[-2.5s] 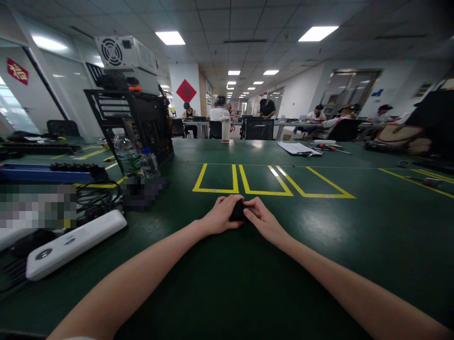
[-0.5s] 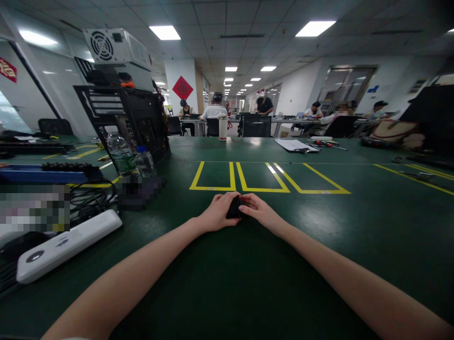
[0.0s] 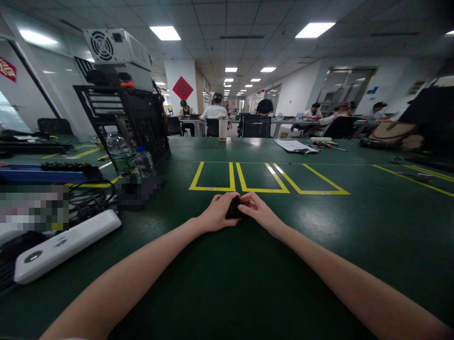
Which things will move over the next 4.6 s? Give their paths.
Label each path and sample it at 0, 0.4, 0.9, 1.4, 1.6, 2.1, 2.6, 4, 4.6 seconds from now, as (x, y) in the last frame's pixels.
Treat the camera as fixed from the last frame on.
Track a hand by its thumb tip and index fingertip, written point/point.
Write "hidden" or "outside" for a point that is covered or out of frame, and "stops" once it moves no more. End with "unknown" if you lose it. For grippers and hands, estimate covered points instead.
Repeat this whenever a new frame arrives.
black computer mouse: (234, 208) (234, 208) (234, 208) (234, 208) (234, 208) (235, 208) (235, 207) (105, 267) (109, 256)
right hand: (241, 207)/(241, 201) (242, 210)/(242, 202) (242, 214)/(242, 202) (242, 214)/(240, 201) (242, 208)/(242, 201) (242, 214)/(240, 201) (245, 206)/(240, 198) (109, 262)/(114, 257) (112, 255)/(113, 244)

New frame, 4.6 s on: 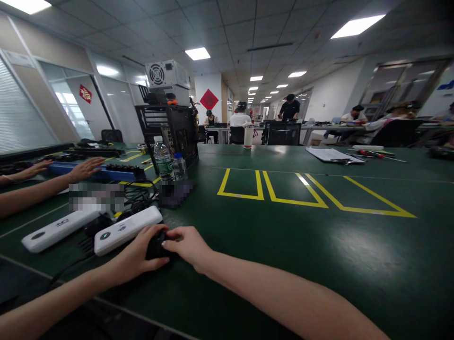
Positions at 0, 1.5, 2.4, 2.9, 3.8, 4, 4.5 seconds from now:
black computer mouse: (159, 246) (272, 220) (269, 226) (268, 225) stops
left hand: (165, 256)/(169, 229) (278, 237)/(280, 209) (272, 240)/(279, 215) (274, 239)/(279, 214) stops
right hand: (162, 245)/(161, 235) (278, 223)/(273, 212) (276, 228)/(273, 219) (274, 227)/(273, 219) (275, 233)/(275, 221) (276, 224)/(274, 219) (275, 225)/(274, 220)

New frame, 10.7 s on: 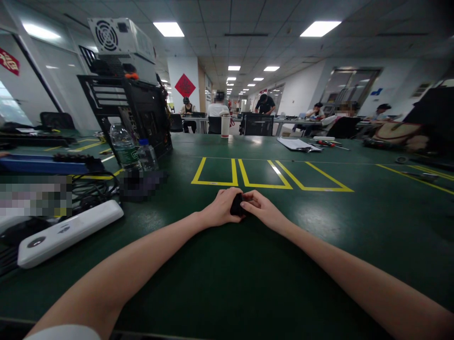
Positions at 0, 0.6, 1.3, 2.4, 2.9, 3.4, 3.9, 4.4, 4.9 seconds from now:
right hand: (244, 204)/(243, 199) (244, 205)/(243, 198) (244, 205)/(243, 198) (243, 205)/(243, 198) (244, 207)/(243, 201) (243, 207)/(244, 203) (243, 214)/(244, 204) (243, 217)/(244, 204) (244, 218)/(243, 203)

